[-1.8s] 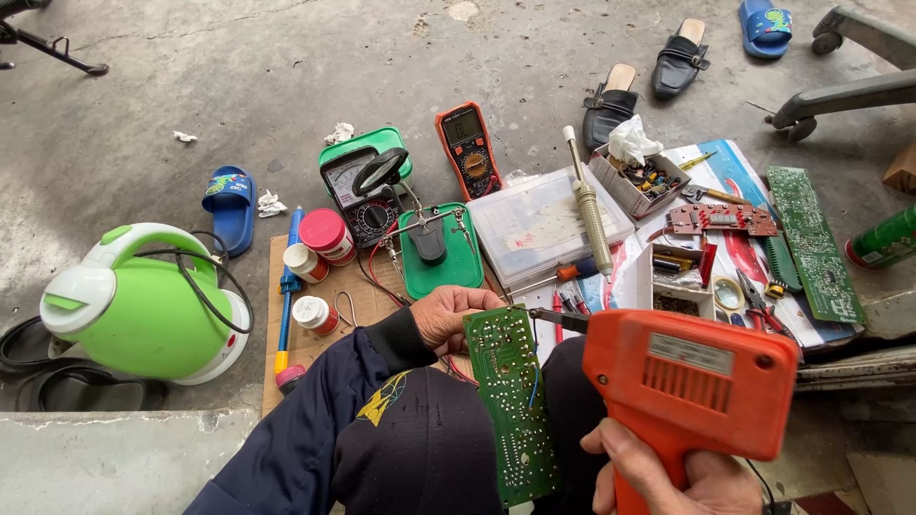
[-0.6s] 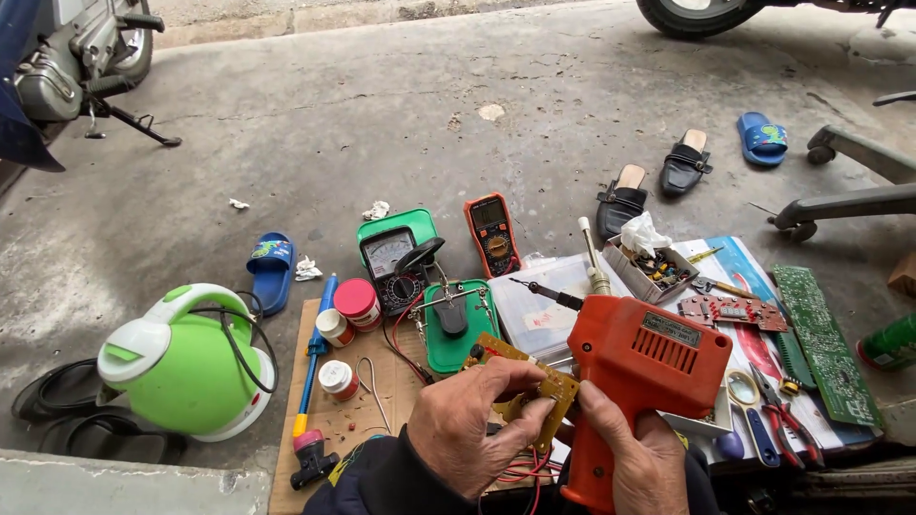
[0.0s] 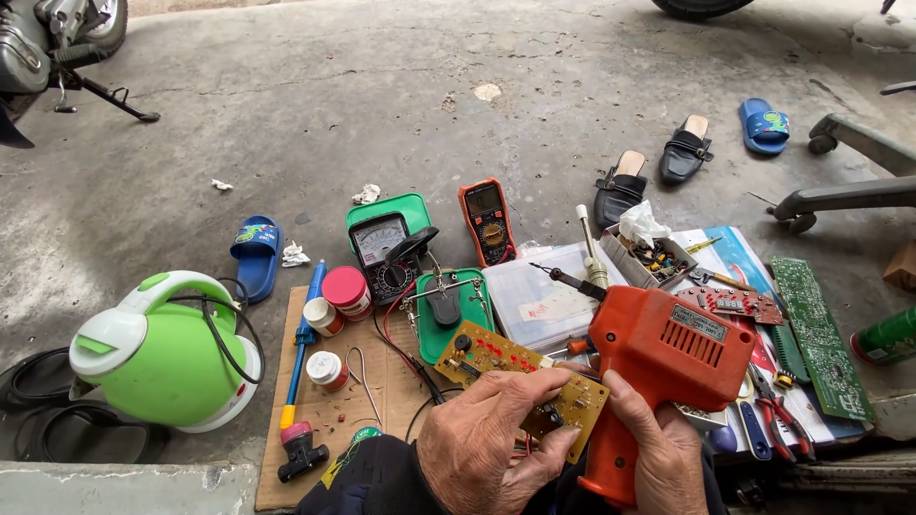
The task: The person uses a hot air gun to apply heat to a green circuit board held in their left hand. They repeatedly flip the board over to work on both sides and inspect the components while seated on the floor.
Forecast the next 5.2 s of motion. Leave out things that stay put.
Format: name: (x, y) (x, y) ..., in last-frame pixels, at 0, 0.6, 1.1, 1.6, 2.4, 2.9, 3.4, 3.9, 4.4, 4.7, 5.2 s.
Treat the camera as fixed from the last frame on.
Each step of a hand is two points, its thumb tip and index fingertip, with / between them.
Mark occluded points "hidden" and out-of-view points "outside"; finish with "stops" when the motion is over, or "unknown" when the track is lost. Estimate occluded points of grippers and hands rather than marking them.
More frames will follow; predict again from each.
green and tan circuit board: (521, 383) (523, 387) (536, 416) (530, 422) (502, 423) (501, 432) (502, 436) stops
orange soldering gun: (661, 360) (660, 358) (656, 359) (644, 358) (654, 409) (659, 439) (647, 433) (638, 431) (629, 423) stops
left hand: (564, 418)/(568, 371) (602, 463)/(573, 393) (517, 389)/(541, 373) (498, 359)/(520, 355) (469, 344)/(482, 336) (470, 351)/(486, 347) (459, 338)/(488, 353) (479, 360)/(492, 358) stops
right hand: (613, 377)/(598, 350) (611, 375)/(591, 351) (604, 377)/(593, 345) (594, 374)/(578, 352) unknown

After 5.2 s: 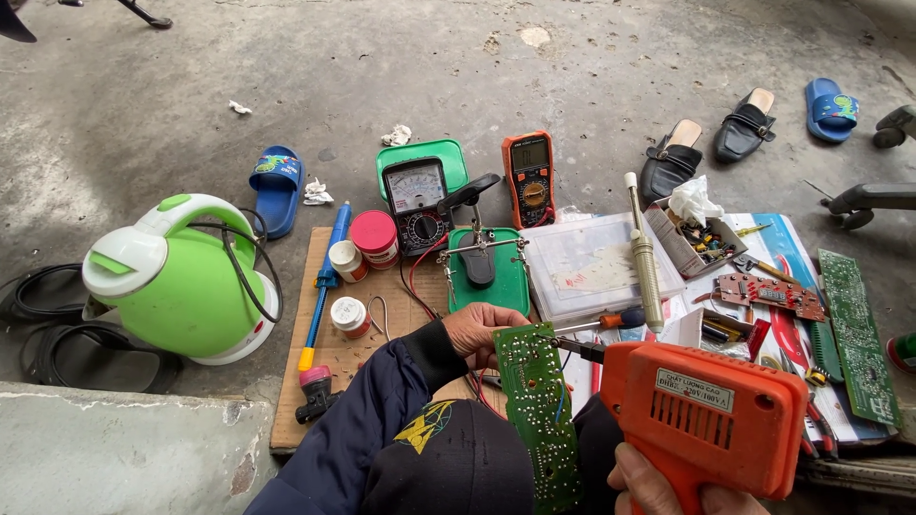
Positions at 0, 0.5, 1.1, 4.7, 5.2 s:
green and tan circuit board: (538, 418) (537, 419) (538, 417) (538, 395) (538, 395)
left hand: (521, 338)/(528, 334) (520, 335)/(525, 337) (526, 339)/(529, 338) (340, 357)/(343, 357) (428, 330)/(452, 340)
right hand: (626, 447)/(649, 467) (624, 452)/(628, 461) (624, 451)/(635, 455) unknown

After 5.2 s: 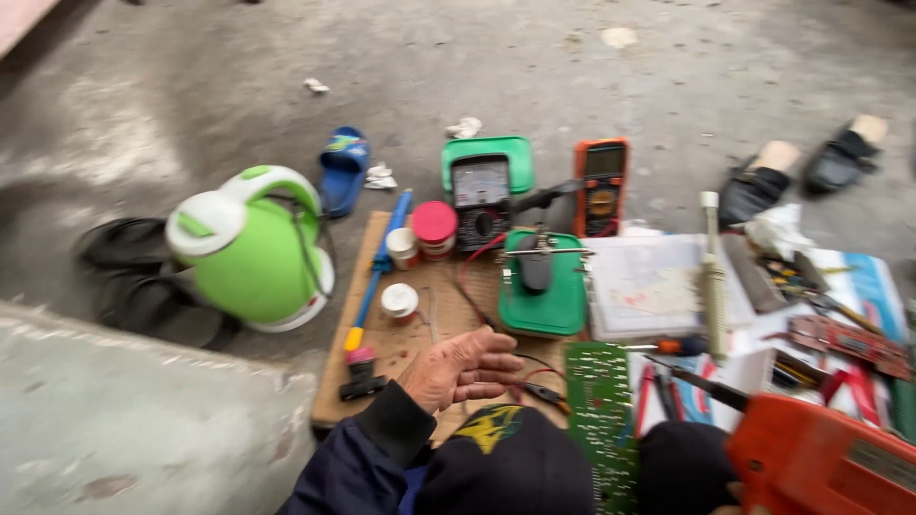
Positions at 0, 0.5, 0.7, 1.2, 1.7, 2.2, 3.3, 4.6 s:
green and tan circuit board: (601, 426) (621, 436) (577, 381) (626, 340) (668, 269) (694, 292) (685, 310) (678, 314)
orange soldering gun: hidden hidden (913, 478) outside (781, 264) (804, 267) (800, 277) (785, 281)
left hand: (488, 331)/(507, 344) (597, 376)/(601, 361) (556, 340)/(556, 320) (583, 348)/(628, 327) (629, 331)/(617, 349) (649, 367)/(628, 369) (655, 383)/(631, 385) (653, 392)/(636, 388)

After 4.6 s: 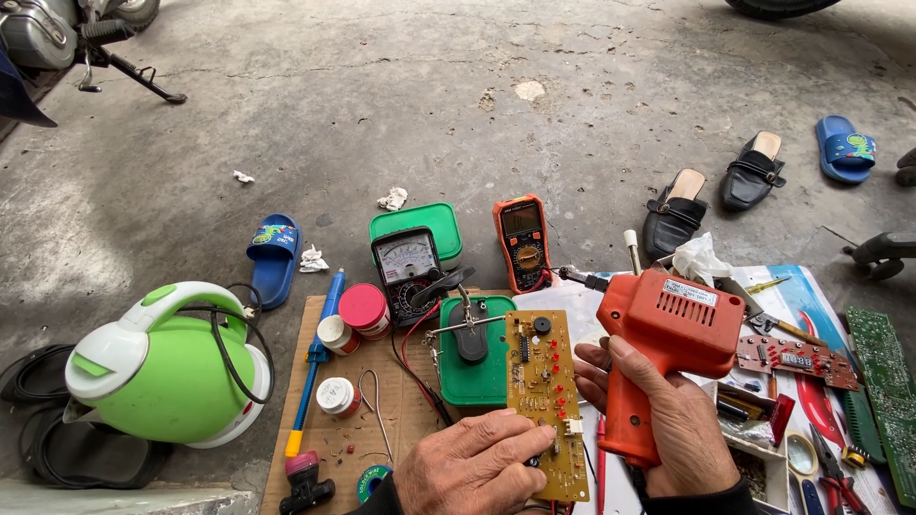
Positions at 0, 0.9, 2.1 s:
left hand: (540, 485)/(531, 478) (534, 485)/(539, 476) (537, 487)/(565, 465)

